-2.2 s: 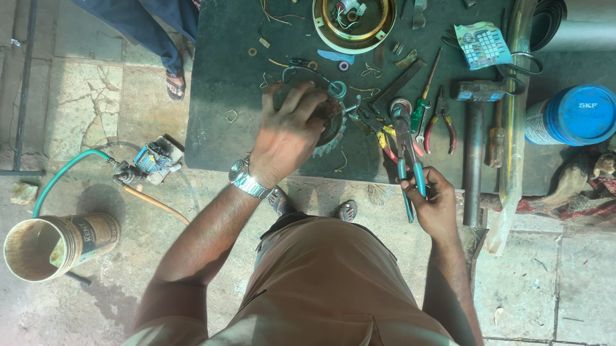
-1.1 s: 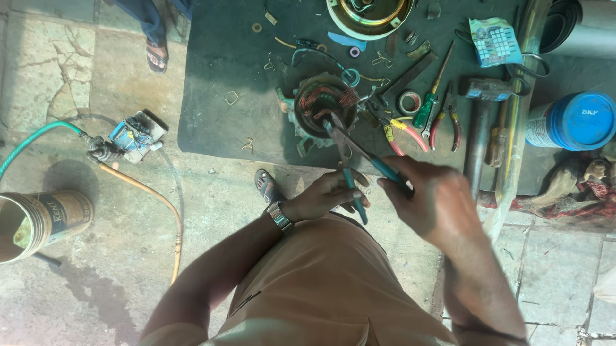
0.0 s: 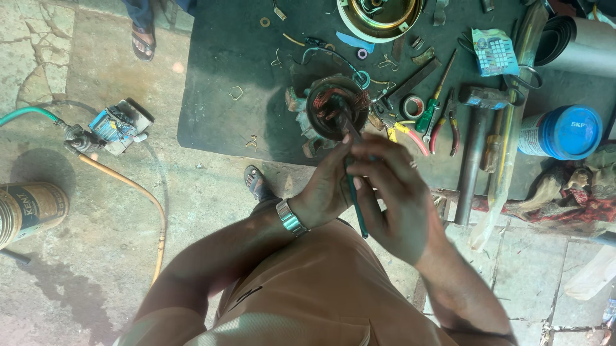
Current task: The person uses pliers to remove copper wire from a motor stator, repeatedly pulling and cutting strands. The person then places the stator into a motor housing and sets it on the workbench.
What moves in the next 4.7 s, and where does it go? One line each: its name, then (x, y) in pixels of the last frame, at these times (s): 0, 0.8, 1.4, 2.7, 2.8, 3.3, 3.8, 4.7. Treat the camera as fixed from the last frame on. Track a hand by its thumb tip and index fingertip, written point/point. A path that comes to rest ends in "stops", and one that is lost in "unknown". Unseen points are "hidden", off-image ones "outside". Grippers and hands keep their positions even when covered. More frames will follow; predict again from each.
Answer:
teal-handled pliers: (352, 149) (362, 143) (397, 143) (375, 155) (373, 157) (356, 167) (370, 171) (366, 169)
finned motor stator with copper windings: (333, 110) (333, 110) (333, 110) (347, 120) (346, 124) (338, 135) (337, 133) (344, 136)
left hand: (345, 141)/(365, 156) (359, 143)/(373, 168) (398, 171)/(404, 106) (342, 83)/(335, 80) (351, 94)/(341, 91) (347, 103)/(346, 99) (343, 102)/(339, 103) (351, 105)/(347, 99)
right hand: (362, 185)/(355, 170) (390, 204)/(394, 178) (434, 189)/(455, 112) (404, 199)/(409, 186) (390, 202)/(404, 162) (361, 218)/(353, 192) (396, 209)/(400, 177) (383, 231)/(371, 203)

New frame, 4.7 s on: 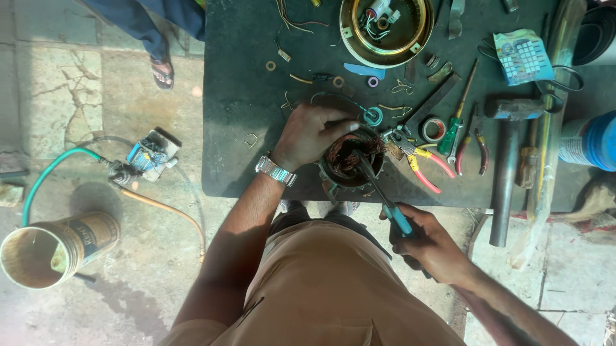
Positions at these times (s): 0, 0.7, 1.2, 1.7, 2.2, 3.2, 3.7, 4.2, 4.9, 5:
teal-handled pliers: (377, 187) (388, 184) (385, 174) (388, 189) (385, 196) (354, 190) (347, 194) (373, 186) (524, 179) (516, 178)
finned motor stator with copper windings: (352, 158) (356, 156) (353, 157) (350, 154) (353, 159) (364, 144) (364, 144) (364, 144) (346, 141) (344, 141)
left hand: (356, 126)/(354, 119) (359, 124)/(356, 117) (360, 119)/(355, 115) (355, 119)/(354, 113) (355, 128)/(355, 121) (264, 148)/(275, 153) (343, 214)/(347, 230) (357, 216)/(337, 225) (345, 170)/(334, 147) (342, 170)/(334, 154)
right hand: (397, 252)/(384, 222) (400, 219)/(389, 210) (402, 208)/(416, 180) (422, 251)/(391, 207) (412, 256)/(388, 208) (355, 220)/(361, 207) (362, 218)/(350, 223) (403, 200)/(401, 211) (513, 209)/(505, 202) (497, 205)/(491, 200)

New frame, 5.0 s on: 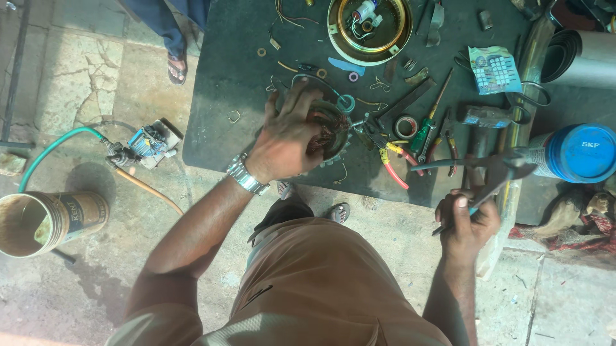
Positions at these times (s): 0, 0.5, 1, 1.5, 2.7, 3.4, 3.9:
teal-handled pliers: (479, 176) (445, 158) (405, 140) (387, 124) stops
finned motor stator with copper windings: (321, 131) (315, 144) (316, 143) (313, 148) (313, 144) (314, 144) (309, 145)
left hand: (318, 158)/(311, 143) (308, 169)/(308, 161) (309, 183)/(305, 163) (308, 182)/(298, 167) (312, 181)/(304, 164) (311, 180)/(306, 166) (310, 178)/(315, 152)
right hand: (460, 201)/(456, 197) (445, 188)/(444, 165) (399, 158)/(413, 156) (326, 169)/(319, 129) (319, 155)/(322, 138) (335, 150)/(332, 141) (321, 150)/(319, 120)

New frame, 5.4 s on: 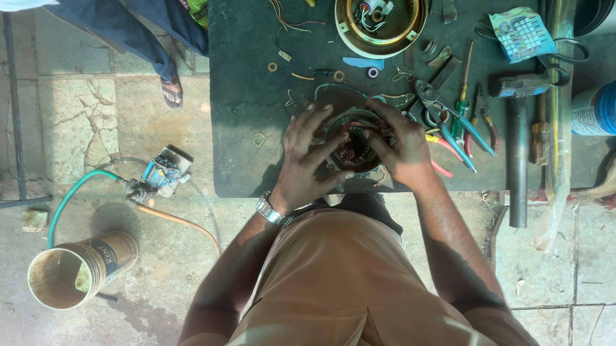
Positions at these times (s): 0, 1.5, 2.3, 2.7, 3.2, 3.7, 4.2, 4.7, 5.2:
finned motor stator with copper windings: (355, 142) (352, 147) (351, 123) (344, 116) (337, 125) (353, 134) (349, 129) stops
left hand: (353, 178)/(347, 138) (325, 130)/(324, 111) (334, 202)/(330, 149) (312, 161)/(317, 156) (330, 160)/(307, 103) (355, 170)/(314, 152) (336, 154)/(344, 142) (332, 160)/(327, 155) (325, 158)/(317, 155)
right hand: (368, 135)/(372, 101) (386, 177)/(394, 152) (369, 92)/(349, 88) (381, 78)/(372, 62) (373, 178)/(387, 122) (384, 129)/(383, 82) (375, 157)/(375, 122) (379, 156)/(382, 126) (382, 155)/(386, 127)

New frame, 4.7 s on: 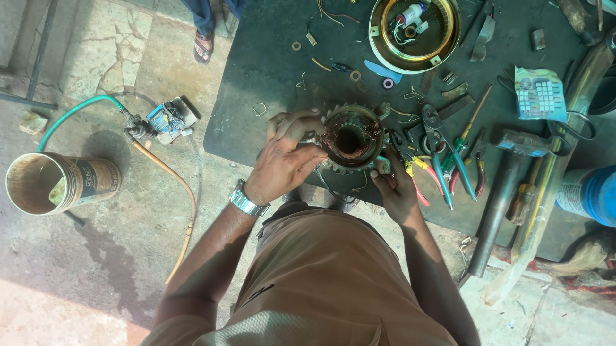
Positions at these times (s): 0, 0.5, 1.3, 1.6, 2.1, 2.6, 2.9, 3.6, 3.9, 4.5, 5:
finned motor stator with copper windings: (351, 137) (353, 140) (353, 143) (353, 142) (349, 145) (362, 140) (365, 140) (364, 145) (360, 144) (357, 142) (357, 138)
left hand: (326, 163)/(322, 157) (319, 159)/(313, 154) (328, 157)/(327, 156) (325, 154)/(328, 153) (327, 159)/(312, 137) (356, 167)/(373, 92) (365, 162)/(383, 86) (372, 155)/(389, 88) (364, 146)/(383, 87) (361, 154)/(369, 101) (357, 143)/(368, 107)
right hand: (374, 174)/(385, 146) (377, 174)/(389, 149) (377, 177)/(387, 151) (376, 178)/(387, 151) (375, 183)/(388, 152) (400, 184)/(408, 158) (389, 185)/(408, 146) (386, 176)/(398, 140) (385, 176)/(396, 140) stops

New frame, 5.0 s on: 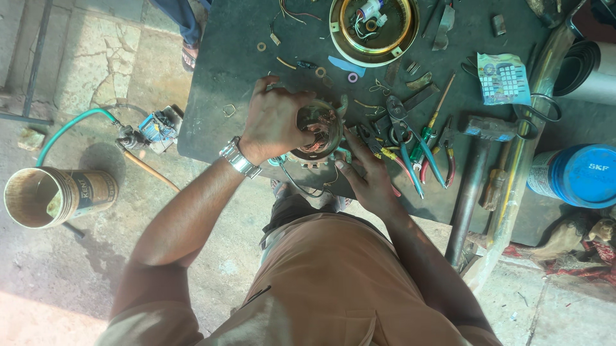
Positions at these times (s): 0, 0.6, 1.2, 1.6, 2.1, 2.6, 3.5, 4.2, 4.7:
teal-handled pliers: (408, 137) (401, 130) (408, 139) (372, 163) (345, 163) (340, 159) (336, 167) (345, 177) (347, 175)
left hand: (309, 135)/(316, 100) (314, 131)/(304, 116) (308, 125)/(308, 125) (349, 202)/(350, 191) (339, 201)/(349, 201) (313, 201)/(328, 206) (314, 198)/(330, 202) (315, 184)/(331, 189) (320, 180)/(335, 181)
right hand: (338, 164)/(346, 128) (390, 165)/(412, 131) (409, 164)/(416, 138) (379, 197)/(376, 188) (360, 197)/(351, 167) (335, 169)/(326, 152) (311, 195)/(308, 167) (311, 232)/(332, 217) (326, 233)/(334, 226)

